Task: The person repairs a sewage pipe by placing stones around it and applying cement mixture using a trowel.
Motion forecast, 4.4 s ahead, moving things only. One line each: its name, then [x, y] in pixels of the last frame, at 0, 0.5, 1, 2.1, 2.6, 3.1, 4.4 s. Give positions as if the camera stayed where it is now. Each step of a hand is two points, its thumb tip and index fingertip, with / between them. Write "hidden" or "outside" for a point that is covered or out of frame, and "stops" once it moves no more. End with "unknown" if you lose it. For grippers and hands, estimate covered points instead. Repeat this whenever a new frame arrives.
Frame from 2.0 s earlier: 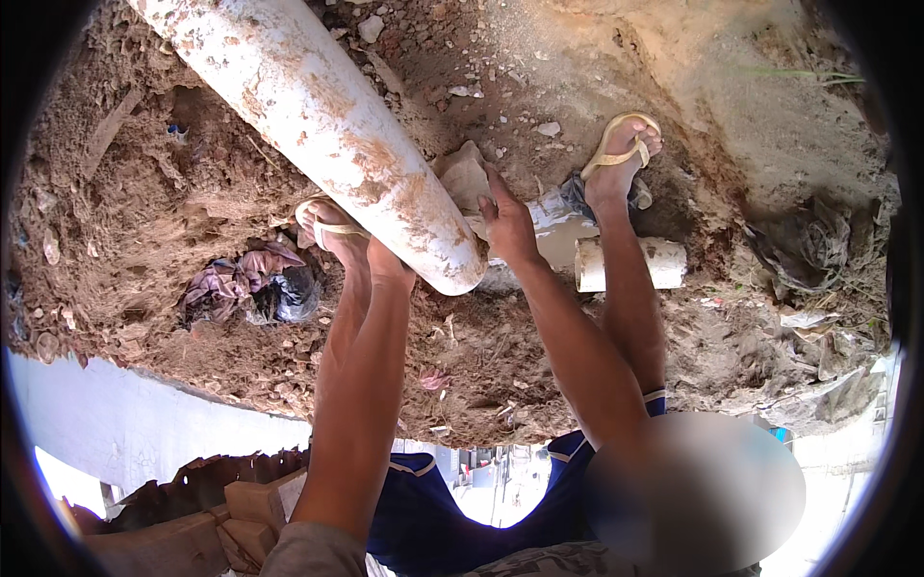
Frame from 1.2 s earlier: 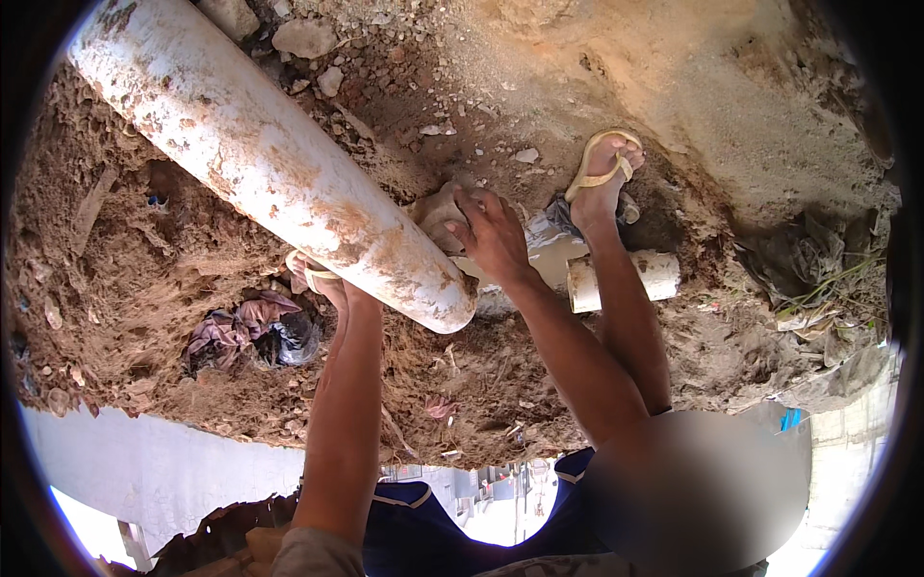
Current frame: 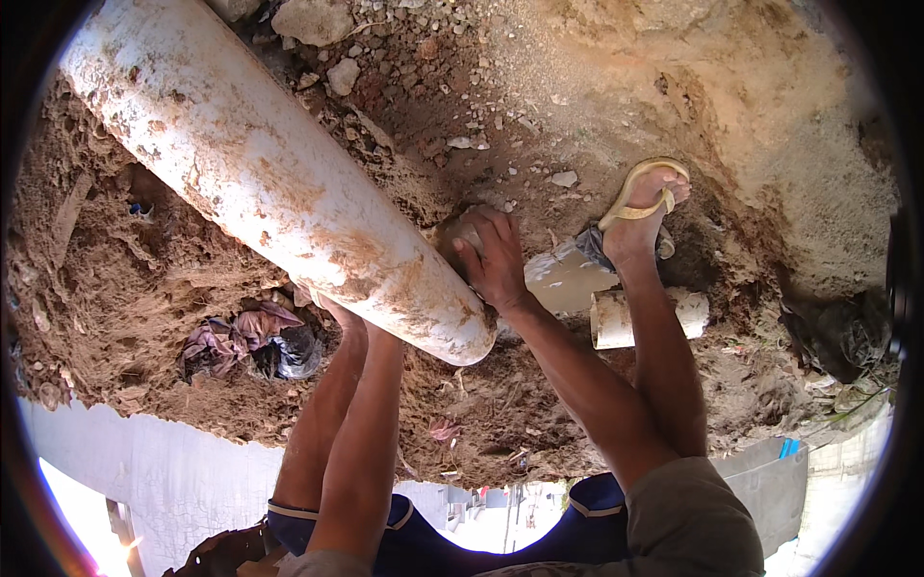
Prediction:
long muddy white PVC pipe: [260, 166] [267, 176] [263, 183] [250, 145] [231, 128] [289, 132] [289, 132]
left hand: [328, 284]/[351, 250] [331, 285]/[361, 249] [337, 286]/[373, 250] [333, 297]/[366, 257] [361, 287]/[346, 280] [417, 303]/[337, 286] outside
right hand: [454, 242]/[462, 215] [448, 241]/[450, 217] [446, 246]/[446, 222] [447, 276]/[457, 238] [459, 289]/[480, 249] [662, 459]/[688, 430] unknown

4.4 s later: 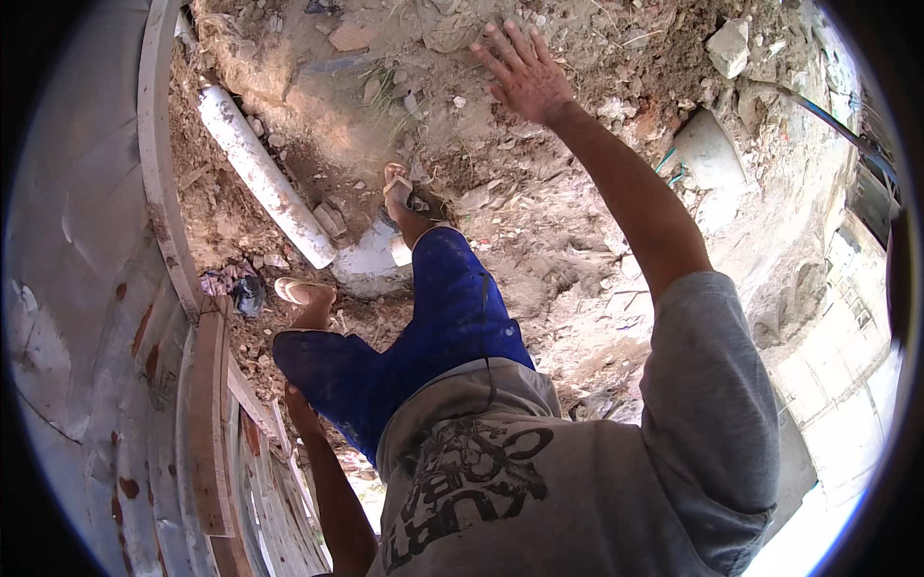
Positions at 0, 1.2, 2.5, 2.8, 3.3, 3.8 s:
left hand: [291, 387]/[291, 381] [493, 350]/[486, 370] [508, 381]/[502, 392] [510, 383]/[504, 392] [512, 385]/[506, 388] [512, 384]/[507, 385]
right hand: [490, 83]/[475, 46] [477, 67]/[457, 35] [465, 38]/[448, 7] stops

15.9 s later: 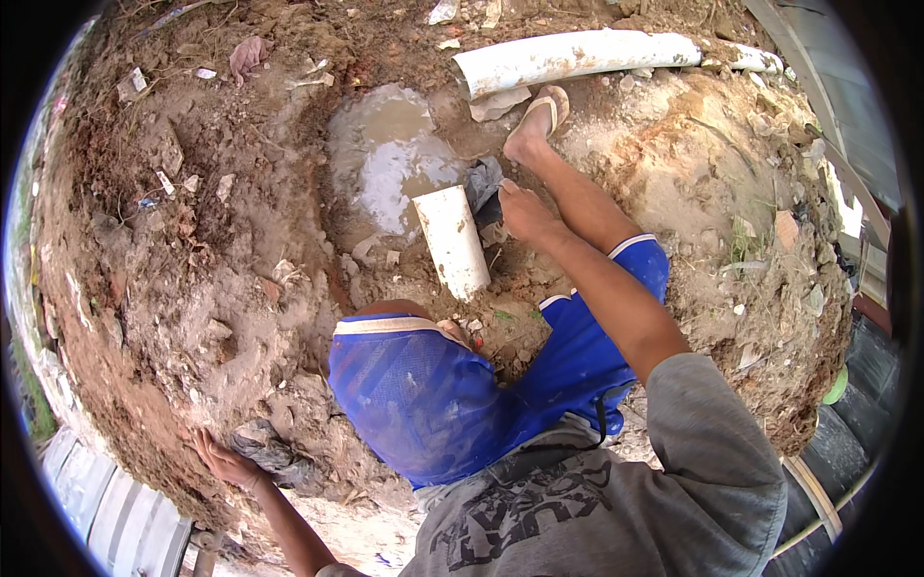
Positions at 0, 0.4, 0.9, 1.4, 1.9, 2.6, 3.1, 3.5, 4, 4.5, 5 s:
dark gray plastic bag: [485, 188] [475, 144] outside [406, 74] stops
off-white plastic bucket: [656, 501] [656, 501] [656, 501] [656, 501] [656, 501] [643, 509] [624, 513] [639, 506] [648, 510] [759, 329] outside
left hand: [208, 446]/[203, 430] [210, 444]/[203, 428] [210, 437]/[203, 425] [235, 389]/[191, 351] [429, 284]/[418, 227] [454, 223]/[460, 220] [339, 221]/[370, 227] [314, 286]/[340, 286] [326, 282]/[329, 268] [159, 237]/[133, 221] [150, 251]/[117, 244]
right hand: [512, 210]/[506, 194] [508, 168]/[501, 156] outside [612, 269]/[625, 229] [709, 455]/[721, 457] [683, 501]/[679, 493] [671, 513]/[669, 509] [658, 522]/[660, 518] [656, 539]/[664, 542] [778, 376]/[782, 366] [521, 22]/[510, 23]

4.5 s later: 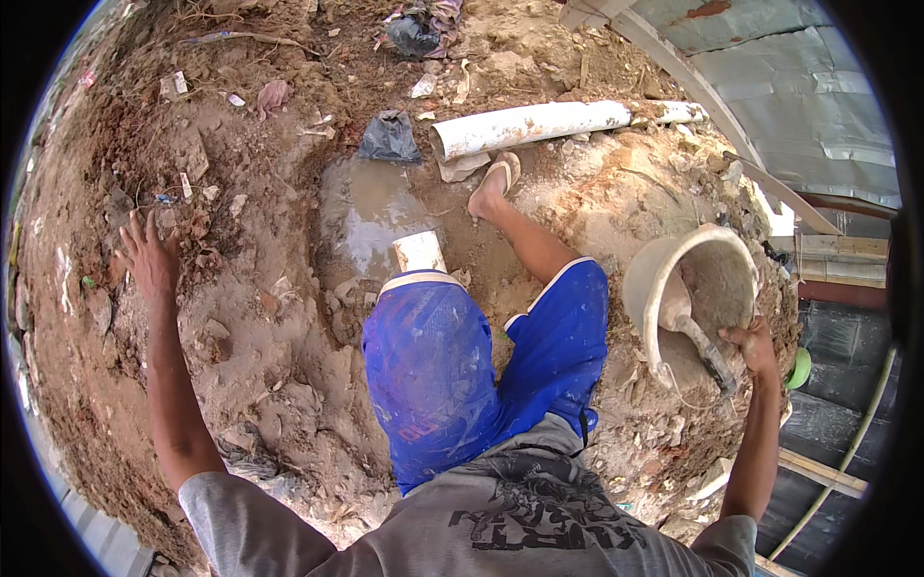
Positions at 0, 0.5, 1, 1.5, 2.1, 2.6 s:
dark gray plastic bag: [390, 138] [390, 138] [390, 138] [366, 91] hidden hidden
off-white plastic bucket: [693, 300] [445, 73] [434, 85] stops
cement trowel: [687, 325] [687, 325] [687, 325] [687, 325] [442, 83] [435, 187]
left hand: [169, 236]/[148, 213] [155, 249]/[125, 231] [163, 246]/[122, 231] unknown
right hand: [722, 332]/[724, 325] [485, 99]/[476, 100] [420, 103]/[422, 90] [394, 75]/[388, 70] [459, 90]/[465, 87] [455, 210]/[460, 207]

